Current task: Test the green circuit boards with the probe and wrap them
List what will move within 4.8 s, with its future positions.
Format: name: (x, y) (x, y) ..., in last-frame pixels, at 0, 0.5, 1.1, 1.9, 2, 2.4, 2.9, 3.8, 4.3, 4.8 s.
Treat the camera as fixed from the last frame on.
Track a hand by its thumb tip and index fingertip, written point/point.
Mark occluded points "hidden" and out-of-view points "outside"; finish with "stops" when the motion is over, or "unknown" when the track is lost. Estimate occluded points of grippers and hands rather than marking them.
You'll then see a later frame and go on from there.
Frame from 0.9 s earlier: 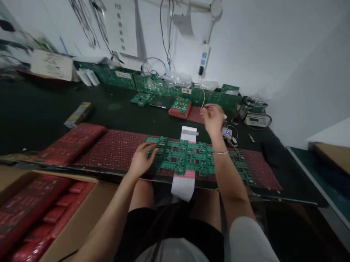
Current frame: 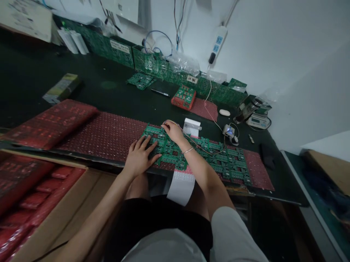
wired test probe: (162, 126) (163, 124) (164, 124) (156, 144) (156, 145) (155, 145) (155, 145) (154, 145) (149, 138) (146, 139)
left hand: (158, 154)/(157, 143) (170, 170)/(173, 168) (177, 178)/(180, 179) (147, 156)/(148, 156) (147, 156)/(148, 156) (147, 155)/(148, 156) (148, 156)/(149, 157) (155, 165)/(157, 160) stops
right hand: (161, 125)/(161, 127) (162, 123)/(164, 127) (163, 123)/(165, 127) (153, 144)/(156, 147) (153, 144)/(155, 147) (151, 147)/(154, 147) (152, 146)/(154, 148) (151, 146)/(155, 147) (146, 139)/(144, 141) (145, 140)/(143, 143)

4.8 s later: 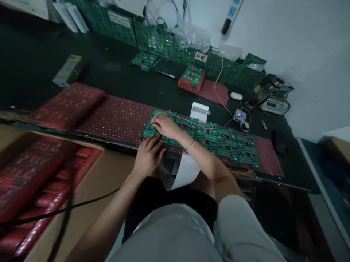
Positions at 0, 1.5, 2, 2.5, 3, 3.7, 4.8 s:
wired test probe: (153, 122) (155, 120) (171, 117) (171, 118) (172, 117) (195, 114) (191, 115)
left hand: (164, 149)/(165, 143) (182, 155)/(183, 156) (152, 116)/(152, 117) (153, 117)/(152, 118) (156, 124)/(157, 121) (159, 125)/(157, 120) (192, 161)/(194, 158)
right hand: (152, 124)/(150, 126) (154, 119)/(156, 121) (169, 117)/(172, 120) (169, 118)/(171, 120) (172, 114)/(174, 117) (193, 113)/(195, 117) (189, 113)/(191, 117)

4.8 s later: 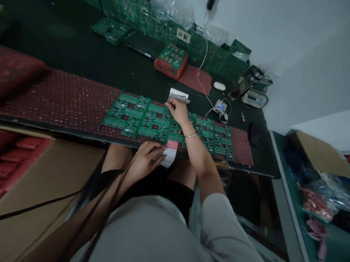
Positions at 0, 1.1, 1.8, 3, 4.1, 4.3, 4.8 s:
wired test probe: (167, 103) (168, 102) (169, 103) (160, 124) stops
left hand: (163, 154)/(165, 151) (162, 113)/(164, 115) (160, 117)/(167, 117) (155, 152)/(158, 149) (162, 153)/(164, 154) (160, 151)/(162, 153) (157, 136)/(158, 138)
right hand: (164, 102)/(167, 106) (166, 99)/(168, 104) (166, 98)/(169, 104) (157, 126)/(160, 127) stops

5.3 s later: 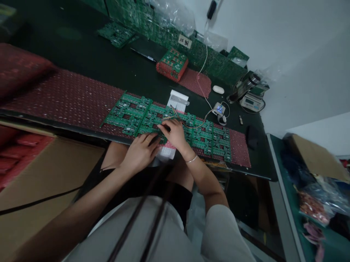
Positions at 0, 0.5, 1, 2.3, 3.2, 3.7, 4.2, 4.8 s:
wired test probe: (159, 124) (153, 118) (152, 116) (152, 117) (169, 112) (169, 112) (180, 111) (191, 111)
right hand: (157, 124)/(160, 127) (151, 120)/(149, 121) (149, 120)/(148, 122) (150, 119)/(150, 121) (168, 113)/(167, 114) (168, 113)/(167, 114) (288, 88)/(273, 87) (188, 108)/(190, 113)

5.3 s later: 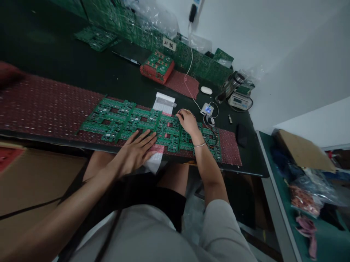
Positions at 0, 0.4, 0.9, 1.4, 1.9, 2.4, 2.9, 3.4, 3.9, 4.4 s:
wired test probe: (178, 114) (176, 115) (177, 115) (177, 115) (178, 113) (177, 114) (176, 114) (177, 114) (177, 114) (177, 122)
left hand: (153, 151)/(160, 140) (149, 152)/(155, 148) (152, 158)/(155, 159) (164, 132)/(164, 134) (174, 122)/(173, 124) (176, 130)/(176, 127) (172, 130)/(175, 127) (157, 159)/(158, 158) stops
right hand: (174, 113)/(176, 116) (175, 114)/(175, 116) (175, 114)/(175, 116) (175, 113)/(176, 116) (176, 112)/(177, 116) (175, 113)/(175, 116) (174, 113)/(175, 116) (175, 112)/(176, 116) (174, 113)/(176, 116) (175, 122)/(176, 125)

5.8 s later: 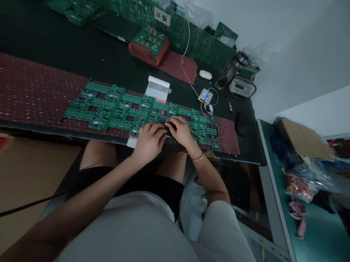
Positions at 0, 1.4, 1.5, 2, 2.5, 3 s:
wired test probe: (166, 122) (158, 115) (158, 115) (158, 115) (159, 115) (174, 108)
left hand: (165, 136)/(167, 134) (144, 148)/(147, 144) (148, 150)/(150, 147) (150, 147)/(153, 150) stops
right hand: (164, 123)/(165, 125) (155, 119)/(154, 119) (155, 119)/(155, 118) (155, 118)/(156, 118) (155, 118)/(156, 119) (175, 109)/(173, 109)

